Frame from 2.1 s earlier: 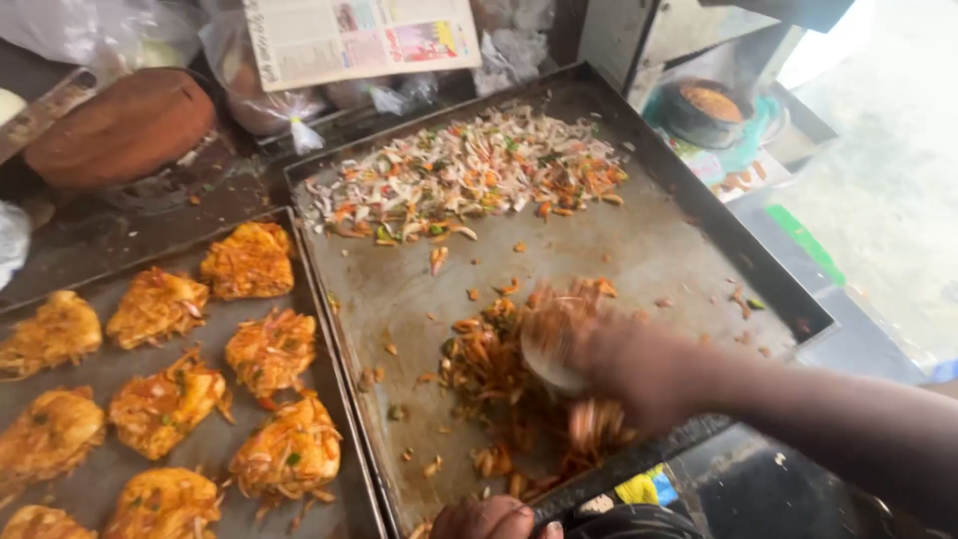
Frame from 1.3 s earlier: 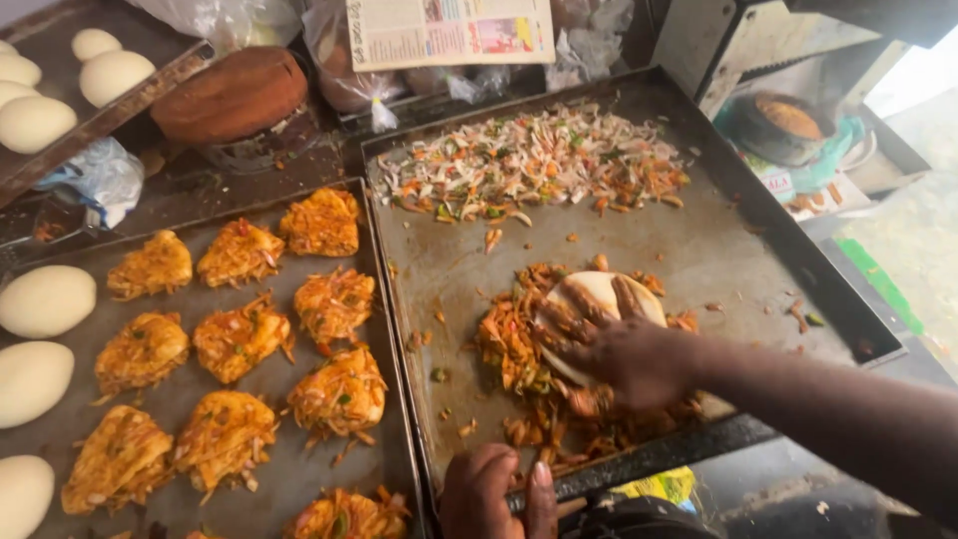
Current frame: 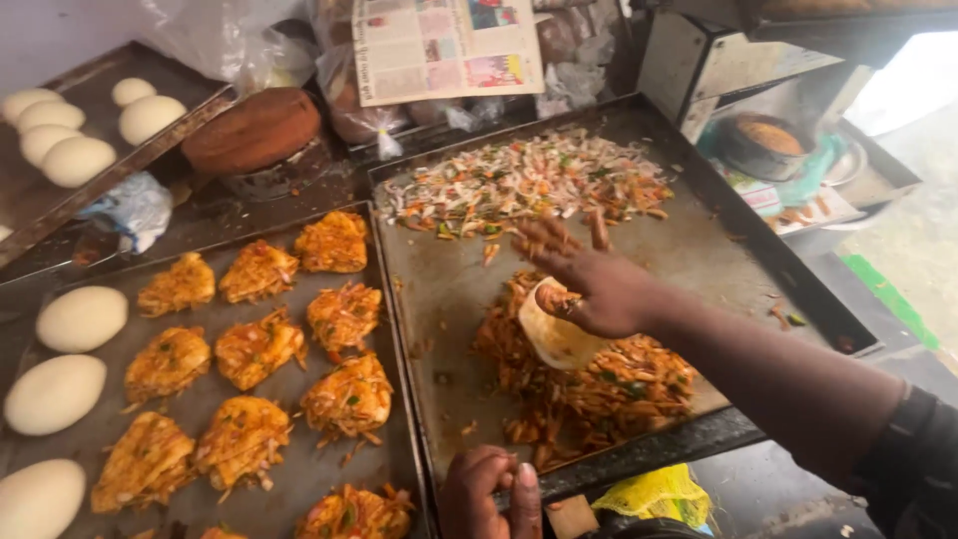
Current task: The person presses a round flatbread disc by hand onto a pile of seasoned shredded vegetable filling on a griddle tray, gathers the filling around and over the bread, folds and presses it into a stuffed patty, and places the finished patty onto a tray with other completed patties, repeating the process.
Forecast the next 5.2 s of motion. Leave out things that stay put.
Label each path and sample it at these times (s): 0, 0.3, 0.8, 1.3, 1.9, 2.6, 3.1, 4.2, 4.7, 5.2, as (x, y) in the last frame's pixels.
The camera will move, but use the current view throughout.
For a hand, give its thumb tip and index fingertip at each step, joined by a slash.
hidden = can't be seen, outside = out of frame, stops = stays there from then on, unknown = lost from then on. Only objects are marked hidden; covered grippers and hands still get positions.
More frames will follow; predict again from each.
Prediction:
flatbread dough disc folded into a patty: (566, 325) (566, 316) (545, 309) (554, 303) (559, 329) (549, 309) (580, 331) (547, 315) (567, 321) (567, 304)
right hand: (534, 304)/(513, 257) (521, 323)/(496, 267) (526, 278)/(507, 204) (560, 359)/(527, 306) (555, 320)/(536, 304) (540, 394)/(499, 349) (622, 422)/(572, 350) (558, 342)/(534, 280) (622, 400)/(574, 333) (577, 316)/(565, 283)

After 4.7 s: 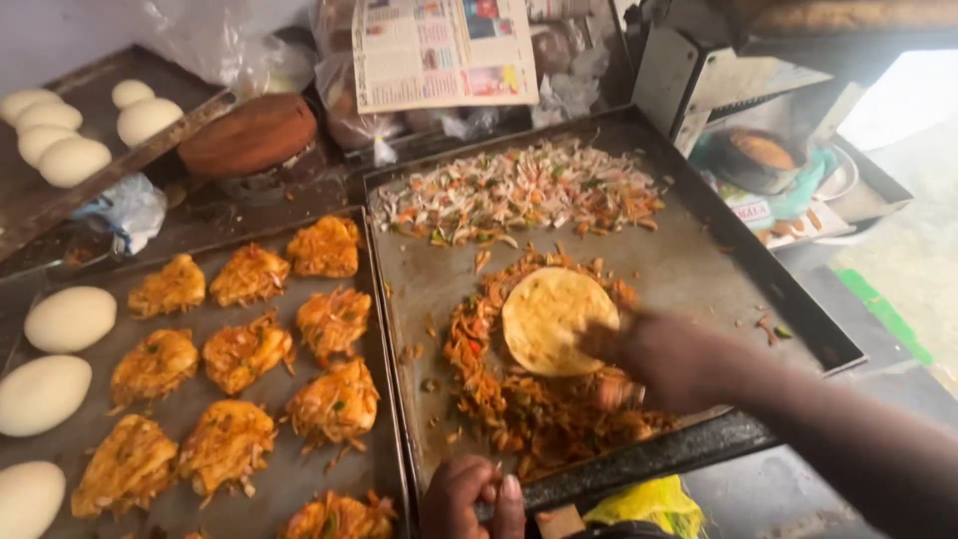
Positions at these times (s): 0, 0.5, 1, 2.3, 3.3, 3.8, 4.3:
flatbread dough disc folded into a patty: (560, 320) (561, 304) (539, 312) (553, 324) (559, 330) (552, 331) (545, 312)
pile of orange seasoned shredded vegetable filling: (546, 392) (546, 392) (546, 392) (563, 386) (562, 380) (556, 393) (556, 393)
right hand: (613, 400)/(567, 333) (569, 316)/(559, 283) (555, 343)/(516, 295) (544, 373)/(515, 303) (627, 308)/(602, 299) (556, 365)/(524, 306) (514, 337)/(500, 292)

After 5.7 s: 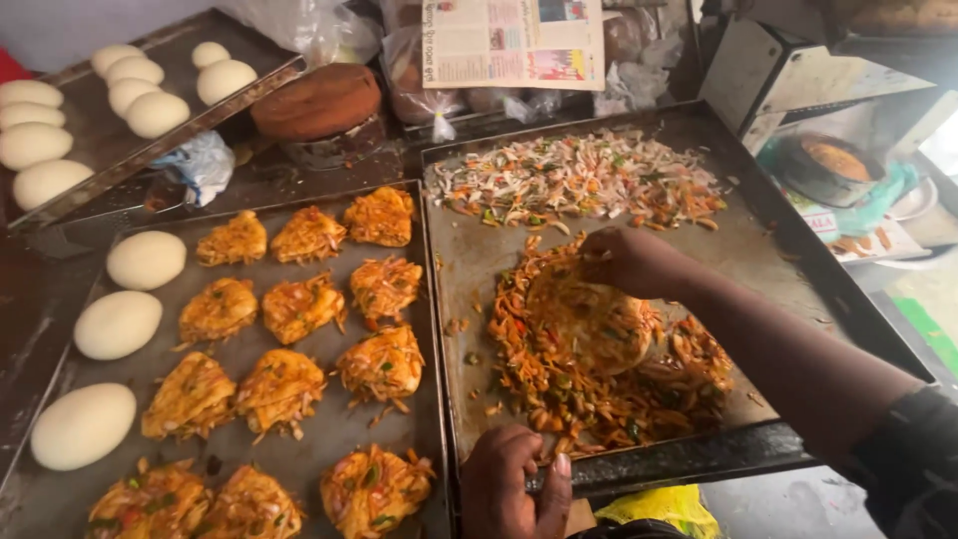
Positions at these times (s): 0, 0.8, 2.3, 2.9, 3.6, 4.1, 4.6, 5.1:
flatbread dough disc folded into a patty: (594, 317) (562, 344) (597, 266) (569, 270) (569, 271) (576, 267) (560, 266) (564, 290)
left hand: (558, 458)/(536, 442) (536, 457)/(517, 443) (550, 461)/(526, 445) (551, 460)/(526, 444) (556, 465)/(531, 447) (546, 462)/(527, 444) (556, 462)/(530, 445) (553, 458)/(528, 439)
right hand: (579, 274)/(587, 266) (566, 322)/(541, 263) (587, 235)/(592, 223) (553, 297)/(556, 245) (530, 290)/(530, 237) (559, 259)/(561, 235) (556, 230)/(557, 202) (580, 274)/(576, 242)

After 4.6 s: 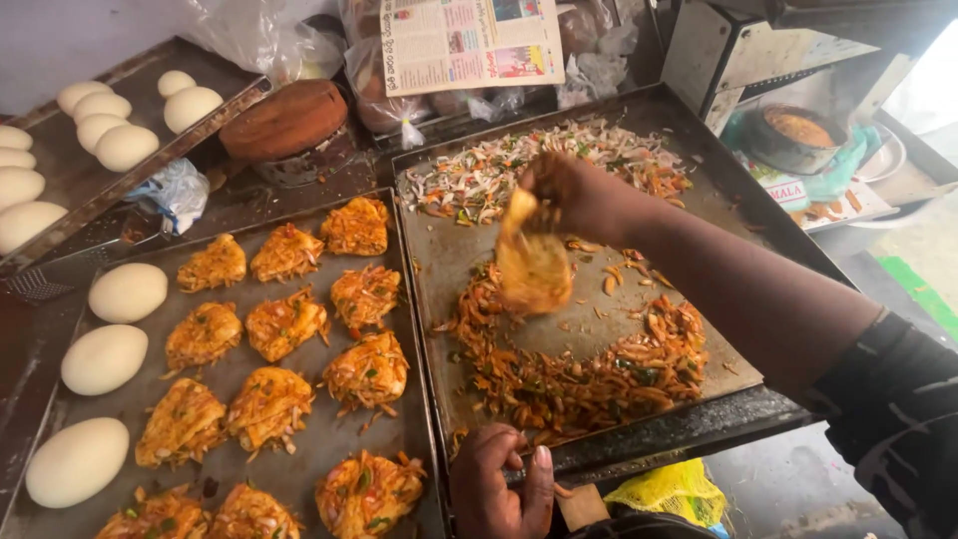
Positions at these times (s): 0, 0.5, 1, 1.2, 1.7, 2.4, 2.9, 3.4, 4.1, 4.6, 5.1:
flatbread dough disc folded into a patty: (533, 262) (543, 284) (534, 290) (529, 267) (527, 309) (537, 316) (536, 319) (530, 308) (535, 292) (553, 294) (556, 310)
left hand: (542, 453)/(516, 438) (540, 450)/(514, 433) (539, 445)/(516, 430) (520, 417)/(499, 407) (536, 448)/(520, 437) (534, 445)/(519, 432) (537, 448)/(521, 435) (532, 443)/(519, 433) (541, 449)/(516, 432) stops
right hand: (526, 226)/(525, 199) (557, 268)/(552, 236) (514, 262)/(499, 211) (474, 372)/(430, 298) (497, 292)/(477, 228) (560, 351)/(529, 302) (550, 359)/(522, 296) (539, 299)/(512, 266) (544, 288)/(556, 274) (548, 290)/(526, 241) (541, 368)/(510, 292)

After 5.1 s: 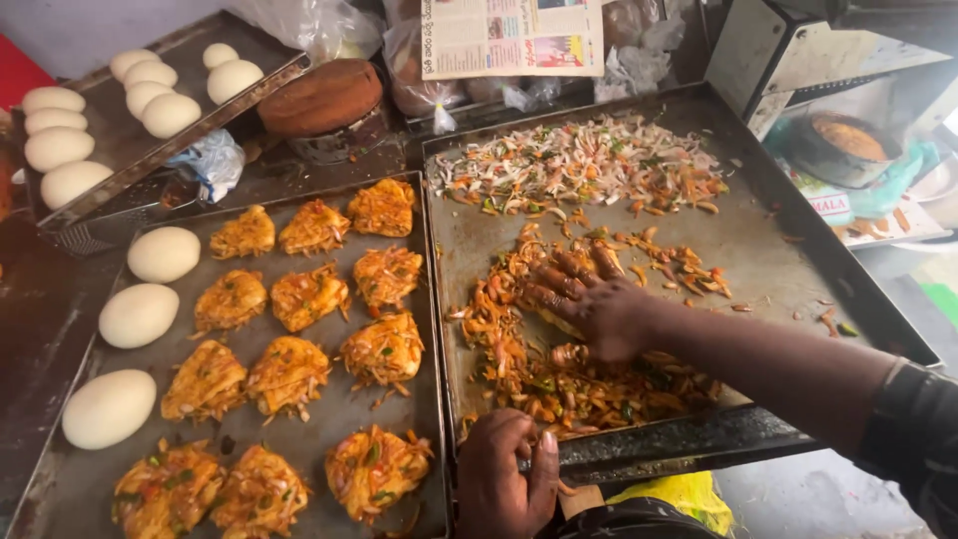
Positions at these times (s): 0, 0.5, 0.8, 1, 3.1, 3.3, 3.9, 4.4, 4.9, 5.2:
flatbread dough disc folded into a patty: (572, 304) (567, 298) (586, 305) (577, 303) (67, 517) stops
round white dough ball: (109, 409) (109, 409) (109, 409) (109, 409) (43, 423) (1, 399) (623, 224) (809, 264) stops
pile of orange seasoned shredded vegetable filling: (576, 374) (576, 374) (576, 374) (576, 374) (576, 374) (576, 374) (576, 374) (544, 357) (564, 377) (566, 385)
right hand: (552, 361)/(527, 283) (567, 283)/(554, 242) (580, 313)/(572, 271) (583, 298)/(559, 262) (85, 413)/(92, 367) (82, 365)/(79, 329) (619, 199)/(616, 172) (579, 287)/(590, 222) (475, 321)/(463, 311) (572, 431)/(545, 420)

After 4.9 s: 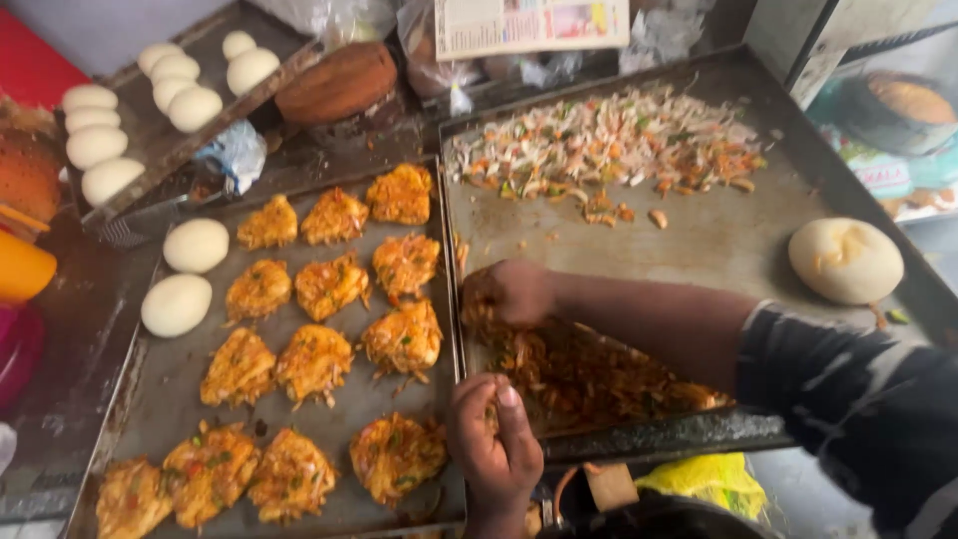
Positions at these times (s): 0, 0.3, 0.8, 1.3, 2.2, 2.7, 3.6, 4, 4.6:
pile of orange seasoned shredded vegetable filling: (576, 371) (577, 380) (638, 342) (603, 327) (609, 302) (613, 310) (613, 313) (605, 328) (615, 306)
left hand: (510, 393)/(494, 381) (507, 398)/(491, 388) (507, 399)/(489, 388) (517, 400)/(495, 389) (520, 399)/(501, 394) (520, 398)/(505, 395) (525, 408)/(504, 403) stops
right hand: (478, 319)/(468, 308) (571, 434)/(545, 421) (728, 358)/(702, 299) (652, 356)/(618, 285) (593, 263)/(591, 239) (599, 277)/(585, 239) (619, 312)/(593, 277) (560, 315)/(539, 275) (609, 267)/(600, 238)

